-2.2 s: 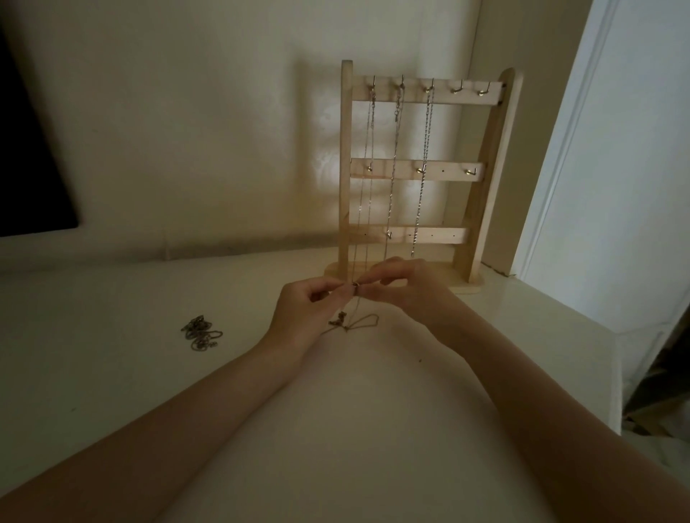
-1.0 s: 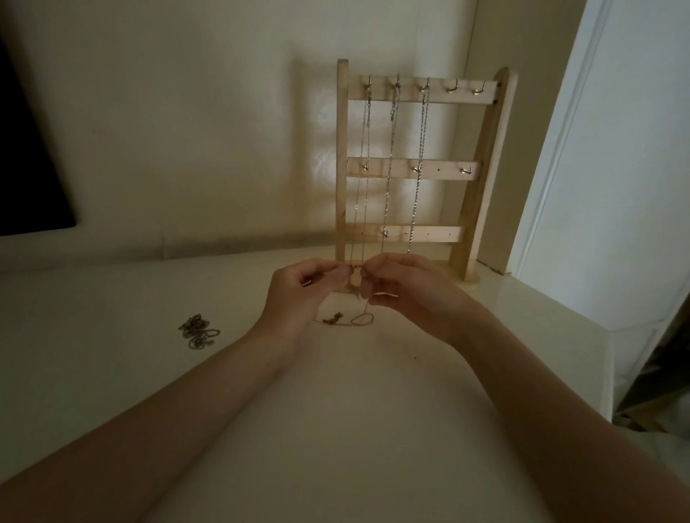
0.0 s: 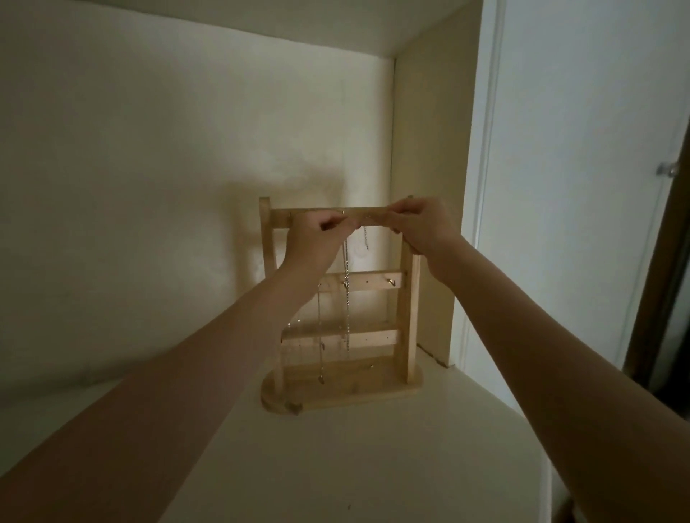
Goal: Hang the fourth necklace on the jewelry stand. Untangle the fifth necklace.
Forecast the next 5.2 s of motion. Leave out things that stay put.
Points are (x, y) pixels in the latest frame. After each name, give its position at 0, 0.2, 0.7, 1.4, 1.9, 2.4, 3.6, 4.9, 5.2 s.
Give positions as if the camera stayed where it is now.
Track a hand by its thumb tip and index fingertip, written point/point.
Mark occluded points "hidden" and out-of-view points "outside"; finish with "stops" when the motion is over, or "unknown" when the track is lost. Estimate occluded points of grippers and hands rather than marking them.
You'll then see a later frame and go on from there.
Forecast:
thin chain necklace with small pendant: (367, 275) (368, 267) (371, 275) (365, 289) stops
silver chain necklace with star pendant: (107, 493) (107, 493) (107, 493) (107, 493) (107, 493) (107, 493) (267, 458) (289, 440) (293, 436)
left hand: (358, 217)/(361, 219) (363, 207)/(364, 215) (364, 235)/(367, 245) (362, 344)/(371, 345) (361, 371)/(365, 372) (260, 412)/(260, 400) (248, 428)/(252, 431) (283, 414)/(281, 421) (270, 399)/(266, 403)
right hand: (377, 212)/(377, 216) (381, 195)/(378, 197) (379, 223)/(378, 225) (377, 358)/(375, 359) (373, 377)/(371, 378) (268, 409)/(274, 412) (275, 442)/(274, 442) (286, 411)/(280, 414) (290, 406)/(287, 410)

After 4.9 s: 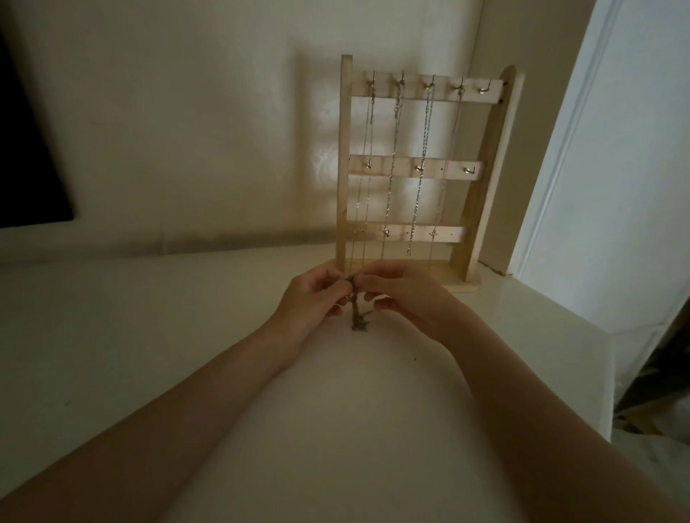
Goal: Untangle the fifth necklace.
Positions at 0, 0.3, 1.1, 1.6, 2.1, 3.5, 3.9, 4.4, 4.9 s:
silver chain necklace with star pendant: (357, 306) (359, 305) (354, 304) (356, 311) (357, 310) (357, 311) (357, 312) (365, 318) (364, 323)
left hand: (352, 284)/(353, 286) (341, 268)/(338, 270) (347, 276)/(348, 279) (357, 291)/(360, 291) (348, 284)/(356, 294) (350, 293)/(352, 297) (352, 291)/(356, 296) (359, 290)/(359, 304) (358, 296)/(357, 300)
right hand: (355, 281)/(350, 283) (357, 280)/(355, 281) (358, 279)/(350, 274) (356, 294)/(356, 295) (355, 292)/(351, 297) (355, 293)/(356, 301) (357, 301)/(357, 300) (358, 295)/(368, 304) (356, 290)/(357, 295)

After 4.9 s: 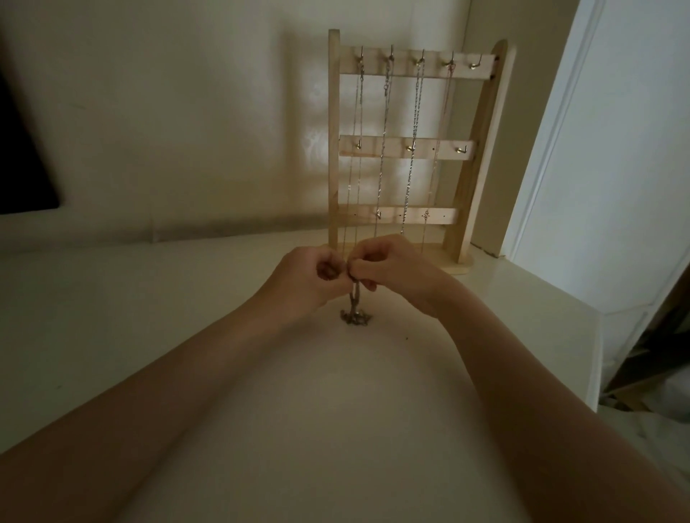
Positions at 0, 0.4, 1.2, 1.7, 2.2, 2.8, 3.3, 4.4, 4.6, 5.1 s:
silver chain necklace with star pendant: (355, 303) (351, 299) (352, 293) (348, 286) (346, 278) (349, 282) (341, 282) (340, 287) (342, 288) (354, 288)
left hand: (349, 278)/(348, 281) (353, 267)/(348, 275) (347, 264)/(341, 251) (339, 267)/(343, 262) (336, 254)/(336, 253) (359, 271)/(356, 264) (343, 273)/(342, 253) (346, 276)/(345, 268) (349, 284)/(346, 275) (348, 269)/(352, 272)
right hand: (347, 271)/(347, 276) (345, 270)/(347, 277) (344, 256)/(350, 274) (346, 260)/(353, 266) (344, 254)/(346, 266) (355, 261)/(358, 261) (354, 281)/(354, 286) (340, 264)/(345, 274) (347, 271)/(350, 278) (346, 271)/(353, 282)

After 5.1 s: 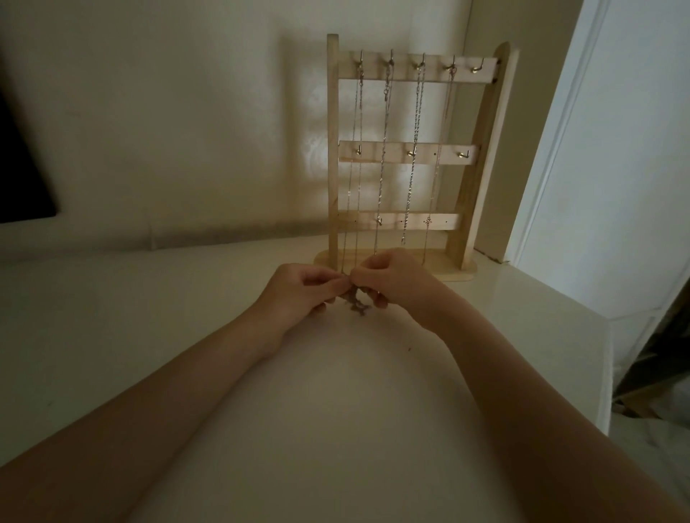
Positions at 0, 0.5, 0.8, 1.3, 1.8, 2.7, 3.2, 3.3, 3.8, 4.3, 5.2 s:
left hand: (349, 278)/(353, 281) (350, 274)/(356, 290) (348, 262)/(350, 273) (352, 275)/(350, 290) (343, 273)/(345, 282) (349, 274)/(356, 269) (343, 278)/(354, 270) (342, 275)/(351, 269) (338, 280)/(344, 274) (344, 281)/(345, 277) (352, 272)/(355, 273)
right hand: (347, 279)/(354, 291) (352, 282)/(358, 287) (343, 272)/(352, 287) (350, 274)/(358, 282) (342, 285)/(354, 293) (357, 252)/(356, 258) (365, 261)/(368, 264) (363, 256)/(361, 256) (346, 276)/(345, 280) (349, 273)/(346, 281) (351, 265)/(351, 274)

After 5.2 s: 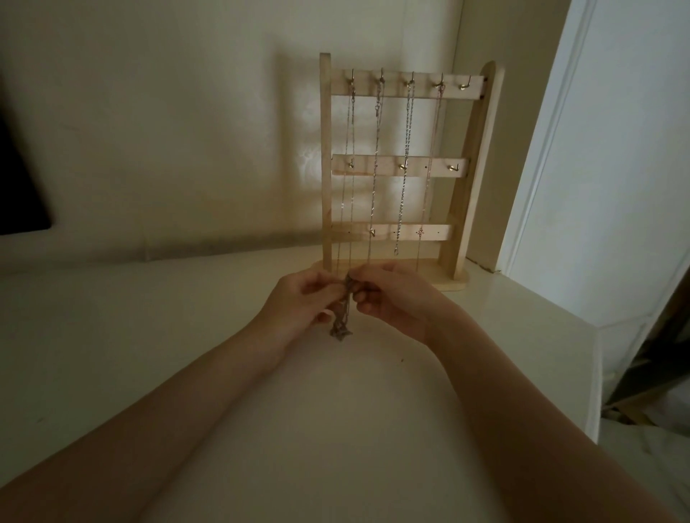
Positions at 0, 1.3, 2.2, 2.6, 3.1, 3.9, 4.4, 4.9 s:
silver chain necklace with star pendant: (344, 307) (346, 316) (343, 313) (328, 296) (327, 296) (334, 311) (351, 295) (345, 299)
left hand: (345, 283)/(348, 284) (344, 301)/(346, 305) (349, 293)/(353, 301) (324, 274)/(327, 277) (338, 262)/(336, 258) (332, 279)/(332, 278) (348, 287)/(349, 298) (328, 274)/(332, 283)
right hand: (344, 276)/(344, 285) (338, 293)/(342, 300) (343, 282)/(361, 262) (347, 299)/(351, 290) (330, 284)/(331, 278) (336, 294)/(338, 301) (355, 271)/(357, 279) (348, 274)/(356, 278)

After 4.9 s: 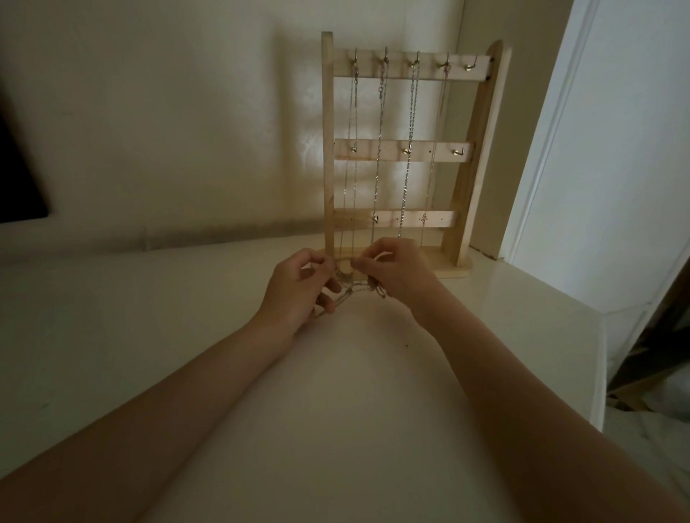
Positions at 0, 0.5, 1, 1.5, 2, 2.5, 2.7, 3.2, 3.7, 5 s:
silver chain necklace with star pendant: (349, 286) (347, 276) (350, 273) (343, 292) (375, 296) (309, 303) (313, 304) (345, 284) stops
left hand: (332, 260)/(335, 269) (346, 278)/(348, 279) (336, 267)/(338, 274) (309, 272)/(326, 263) (286, 263)/(304, 261) (291, 261)/(304, 264) (310, 273)/(318, 272) (337, 275)/(341, 278) (333, 260)/(337, 258) (349, 268)/(352, 267)
right hand: (352, 260)/(359, 264) (357, 238)/(359, 239) (391, 218)/(400, 223) (358, 270)/(355, 269) (300, 300)/(296, 294) (311, 305)/(308, 281) (317, 306)/(307, 289) (344, 263)/(343, 254) (362, 245)/(360, 236) (350, 248)/(351, 242)

